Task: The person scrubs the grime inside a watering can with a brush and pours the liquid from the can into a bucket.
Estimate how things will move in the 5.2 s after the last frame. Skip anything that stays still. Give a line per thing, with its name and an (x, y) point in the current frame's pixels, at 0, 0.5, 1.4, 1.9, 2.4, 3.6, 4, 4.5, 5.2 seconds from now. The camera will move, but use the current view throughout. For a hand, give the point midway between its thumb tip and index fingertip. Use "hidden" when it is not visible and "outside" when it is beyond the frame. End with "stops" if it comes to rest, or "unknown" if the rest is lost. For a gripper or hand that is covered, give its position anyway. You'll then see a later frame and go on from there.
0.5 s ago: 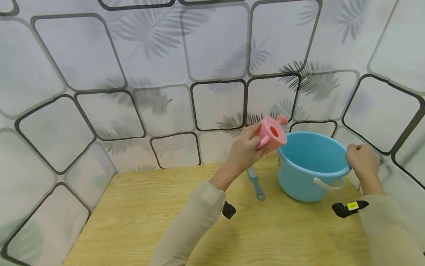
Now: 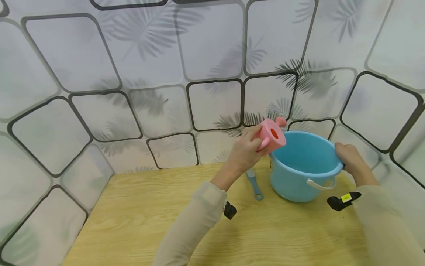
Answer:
pink watering can: (268, 137) (265, 136) (267, 135) (268, 133) (270, 131) (279, 127) (284, 125) (291, 123) (293, 128)
left hand: (263, 149) (265, 147) (267, 146) (270, 145) (273, 144) (279, 142) (282, 141) (293, 140) (296, 141)

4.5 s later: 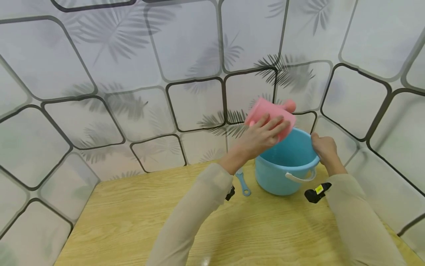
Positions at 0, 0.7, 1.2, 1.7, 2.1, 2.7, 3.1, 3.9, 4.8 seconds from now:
pink watering can: (271, 119) (273, 123) (274, 123) (274, 122) (273, 122) (271, 126) (275, 126) (281, 127) (280, 119)
left hand: (274, 135) (277, 136) (273, 140) (274, 140) (277, 137) (274, 139) (277, 142) (278, 144) (281, 134)

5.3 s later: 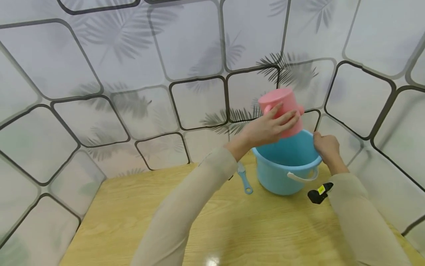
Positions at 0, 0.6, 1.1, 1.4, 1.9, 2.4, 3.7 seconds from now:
pink watering can: (282, 112) (284, 123) (282, 120) (281, 117) (281, 123) (275, 120) (245, 130)
left hand: (282, 129) (289, 133) (280, 134) (285, 130) (282, 133) (272, 135) (244, 143)

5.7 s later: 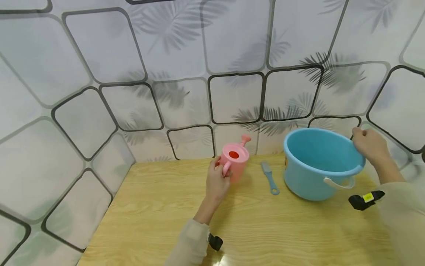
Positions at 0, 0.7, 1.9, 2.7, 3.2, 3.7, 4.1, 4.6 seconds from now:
pink watering can: (234, 161) (218, 168) (193, 172) (177, 173) stops
left hand: (229, 168) (213, 174) (190, 182) (174, 181) (170, 185) stops

